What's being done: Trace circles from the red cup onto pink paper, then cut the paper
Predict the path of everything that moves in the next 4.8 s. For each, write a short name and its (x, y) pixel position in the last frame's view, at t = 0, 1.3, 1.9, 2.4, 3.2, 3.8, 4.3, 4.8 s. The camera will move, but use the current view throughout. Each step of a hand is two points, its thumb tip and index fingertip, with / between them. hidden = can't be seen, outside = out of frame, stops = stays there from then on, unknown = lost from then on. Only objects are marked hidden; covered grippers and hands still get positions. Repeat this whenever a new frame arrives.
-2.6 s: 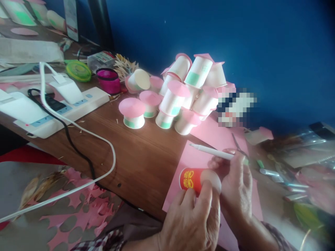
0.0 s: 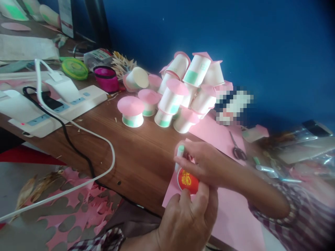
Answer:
white pen with green end: (179, 158) (171, 163) (170, 164) (168, 165) (183, 155) (184, 157) (182, 153) (177, 158)
right hand: (175, 156)/(184, 162) (170, 171)/(179, 172) (169, 171)/(180, 173) (169, 172)/(178, 174) (182, 157)/(182, 158) (182, 156)/(186, 158) (179, 152)/(178, 152) (172, 164)/(179, 164)

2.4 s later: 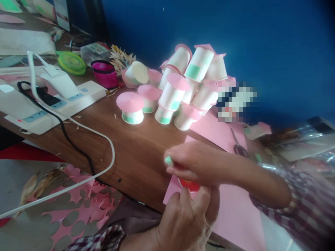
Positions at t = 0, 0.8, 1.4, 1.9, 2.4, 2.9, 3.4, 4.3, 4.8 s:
white pen with green end: (169, 162) (184, 152) (185, 154) (184, 150) (178, 155) (177, 158) (176, 158) (177, 156) (178, 154)
right hand: (170, 169)/(179, 172) (184, 154)/(184, 155) (183, 153)/(187, 155) (180, 149)/(179, 149) (173, 161)/(180, 161) (173, 165)/(180, 164) (173, 165)/(181, 165) (174, 161)/(180, 162) (175, 158)/(180, 160)

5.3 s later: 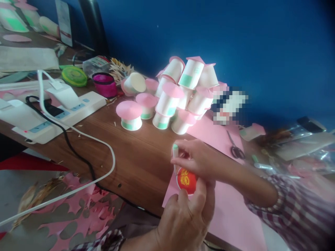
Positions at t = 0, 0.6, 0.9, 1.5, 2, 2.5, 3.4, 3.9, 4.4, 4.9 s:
white pen with green end: (175, 156) (183, 149) (179, 154) (183, 153) (200, 142) (269, 185) (259, 209) (300, 237) (283, 236) (268, 226)
left hand: (196, 200)/(209, 182) (197, 199)/(206, 183) (199, 199)/(208, 183) (196, 200)/(206, 183) (197, 199)/(206, 183) (193, 197)/(206, 181) (202, 195)/(207, 177) (199, 194)/(206, 177) (203, 200)/(207, 177) (198, 198)/(209, 176)
right hand: (173, 160)/(179, 162) (180, 152)/(186, 154) (176, 156)/(182, 157) (182, 154)/(186, 155) (201, 137)/(199, 139) (279, 179)/(271, 191) (269, 206)/(259, 208) (319, 243)/(303, 240) (296, 235)/(285, 239) (272, 216)/(263, 222)

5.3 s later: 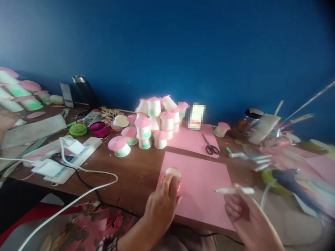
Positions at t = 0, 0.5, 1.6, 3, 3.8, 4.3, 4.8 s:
white pen with green end: (234, 190) (183, 147) (156, 163) (156, 161) (164, 157) (168, 157) (166, 159)
right hand: (238, 185)/(239, 191) (181, 147)/(182, 150) (155, 164)/(159, 166) (155, 163)/(158, 166) (162, 157)/(163, 158) (166, 157)/(168, 159) (164, 160)/(165, 161)

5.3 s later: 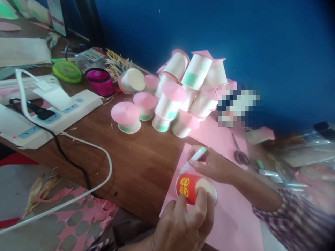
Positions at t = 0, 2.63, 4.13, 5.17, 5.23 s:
white pen with green end: (193, 160) (267, 178) (197, 157) stops
right hand: (191, 162)/(191, 165) (258, 178)/(250, 174) (194, 157)/(200, 164) stops

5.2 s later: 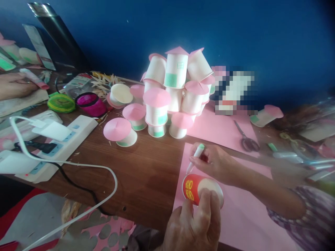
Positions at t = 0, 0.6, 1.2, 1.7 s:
white pen with green end: (195, 159) (193, 159) (199, 158) (213, 161)
right hand: (192, 158)/(197, 164) (192, 159)/(196, 166) (197, 158)/(200, 162) (213, 163)/(217, 167)

